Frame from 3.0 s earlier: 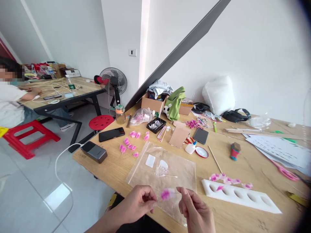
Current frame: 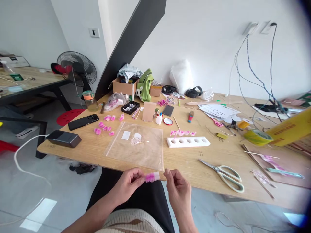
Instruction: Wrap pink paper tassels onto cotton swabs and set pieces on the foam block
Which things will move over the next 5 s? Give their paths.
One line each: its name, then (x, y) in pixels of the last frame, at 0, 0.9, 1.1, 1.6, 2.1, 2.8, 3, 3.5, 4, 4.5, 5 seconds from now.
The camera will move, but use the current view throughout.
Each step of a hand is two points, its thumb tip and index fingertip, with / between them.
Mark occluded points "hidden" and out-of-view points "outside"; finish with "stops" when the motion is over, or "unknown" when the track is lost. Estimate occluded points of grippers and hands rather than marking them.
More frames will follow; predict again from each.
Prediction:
pink fluffy tassel on a wire: (151, 177) (157, 172) (160, 171) (167, 177) (167, 184) (168, 188) (177, 189) (187, 196) (172, 190) (167, 187) (166, 188)
large cream-handled scissors: (224, 174) (222, 173) (223, 174) (206, 219) (201, 230) outside outside outside (217, 182) stops
left hand: (146, 177)/(143, 183) (153, 174)/(148, 179) (157, 175)/(152, 178) (163, 181)/(158, 187) (162, 188)/(160, 193) (161, 190)/(159, 195) (170, 189)/(167, 196) (182, 197)/(177, 201) (168, 193)/(165, 197) (163, 188)/(159, 194) (161, 190)/(157, 196)
right hand: (167, 170)/(168, 183) (237, 183)/(224, 172) (233, 184)/(229, 182) (196, 215)/(196, 223) (191, 224)/outside (187, 226)/outside outside outside (216, 186)/(221, 190) (210, 177)/(207, 178) (189, 186)/(184, 187)

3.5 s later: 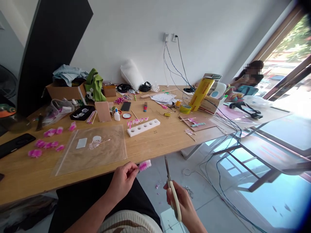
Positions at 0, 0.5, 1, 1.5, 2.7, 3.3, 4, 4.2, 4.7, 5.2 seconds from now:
pink fluffy tassel on a wire: (144, 166) (132, 168) (127, 168) (126, 169) (117, 179) (119, 178) (117, 176) stops
large cream-handled scissors: (172, 188) (163, 146) (158, 143) stops
left hand: (139, 168)/(138, 175) (127, 172)/(127, 177) (122, 171)/(122, 178) (121, 173)/(120, 180) (113, 182)/(109, 189) (113, 182)/(112, 190) (111, 179)/(110, 188) stops
right hand: (166, 187)/(165, 195) (166, 150)/(169, 151) (157, 144)/(156, 146) (140, 157)/(138, 160) (139, 162)/(132, 170) (139, 162)/(136, 169) (139, 161)/(137, 162) (136, 166)/(133, 165) (135, 165)/(132, 168) (135, 164)/(131, 170)

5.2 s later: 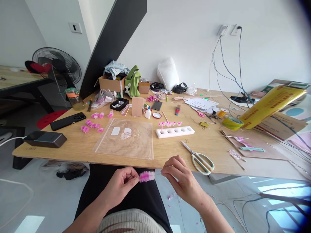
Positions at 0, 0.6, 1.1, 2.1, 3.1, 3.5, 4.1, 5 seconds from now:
pink fluffy tassel on a wire: (146, 176) (145, 177) (144, 174) (143, 173) (142, 172) (143, 173) (144, 171) (132, 159)
left hand: (140, 177)/(136, 184) (139, 177)/(136, 184) (137, 175)/(135, 183) (135, 174)/(135, 181) (134, 173)/(133, 180) (137, 175)/(136, 182) (135, 173)/(131, 181) (127, 164)/(125, 169)
right hand: (167, 172)/(163, 176) (165, 172)/(164, 178) (165, 169)/(162, 176) (163, 167)/(161, 172) (159, 167)/(159, 171) (161, 165)/(162, 172) (162, 163)/(163, 169) (148, 152)/(147, 157)

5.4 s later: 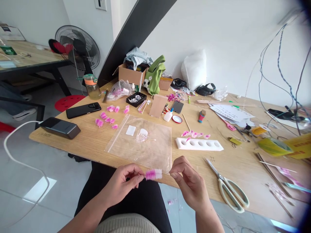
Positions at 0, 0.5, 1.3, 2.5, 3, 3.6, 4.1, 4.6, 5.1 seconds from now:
pink fluffy tassel on a wire: (152, 175) (150, 176) (144, 174) (138, 157) (135, 154) (131, 157) (132, 159) stops
large cream-handled scissors: (226, 184) (226, 184) (226, 184) hidden hidden (151, 190) stops
left hand: (143, 176)/(142, 181) (140, 177)/(137, 185) (137, 175)/(135, 181) (134, 161)/(132, 166) (132, 159)/(129, 164) (128, 162)/(126, 168) (128, 164)/(127, 170) (130, 166)/(127, 173) (129, 166)/(127, 173)
right hand: (174, 172)/(172, 177) (169, 168)/(169, 174) (164, 166)/(166, 172) unknown

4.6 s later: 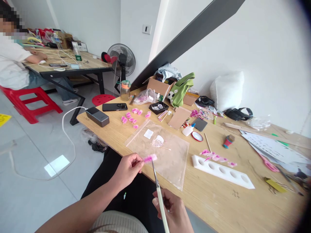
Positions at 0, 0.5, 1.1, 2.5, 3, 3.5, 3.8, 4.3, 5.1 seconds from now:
pink fluffy tassel on a wire: (149, 159) (149, 159) (149, 160) (149, 161) (149, 161) (150, 161) (152, 162) stops
large cream-handled scissors: (160, 195) (160, 196) (161, 197) (161, 198) (161, 198) (161, 199) (164, 200) stops
right hand: (151, 196)/(153, 201) (152, 196)/(153, 201) (153, 196)/(154, 202) (153, 196)/(153, 202) (153, 196)/(154, 203) (154, 198)/(154, 205) (156, 200)/(156, 208) (156, 202)/(156, 208) (157, 202)/(157, 210)

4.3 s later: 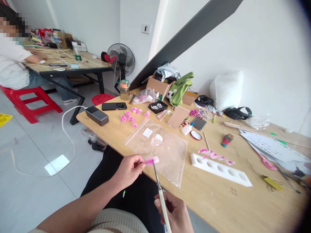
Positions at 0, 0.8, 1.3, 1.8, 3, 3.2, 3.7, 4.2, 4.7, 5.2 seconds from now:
pink fluffy tassel on a wire: (151, 161) (151, 162) (151, 163) (153, 165) (152, 159) (153, 157) (155, 155) (157, 157) (150, 153) (144, 145)
large cream-handled scissors: (162, 197) (162, 198) (163, 199) (165, 201) (187, 207) (212, 204) (218, 204) (228, 213) stops
small pale pink tassel piece: hidden hidden hidden hidden (156, 162) (156, 160) (159, 158) (161, 160) (165, 162) (167, 162)
left hand: (145, 164)/(142, 170) (145, 164)/(142, 171) (145, 166)/(142, 172) (147, 167)/(145, 173) (150, 161)/(145, 166) (151, 159)/(146, 164) (153, 158)/(148, 161) (155, 159)/(151, 162) (148, 156)/(145, 159) (142, 148)/(140, 150)
right hand: (154, 198)/(154, 204) (155, 199)/(155, 206) (155, 199)/(156, 207) (157, 200)/(167, 218) (181, 207)/(189, 222) (210, 212)/(211, 216) (222, 211)/(223, 216) (161, 167)/(160, 164) (167, 167)/(164, 171) (173, 167)/(169, 169)

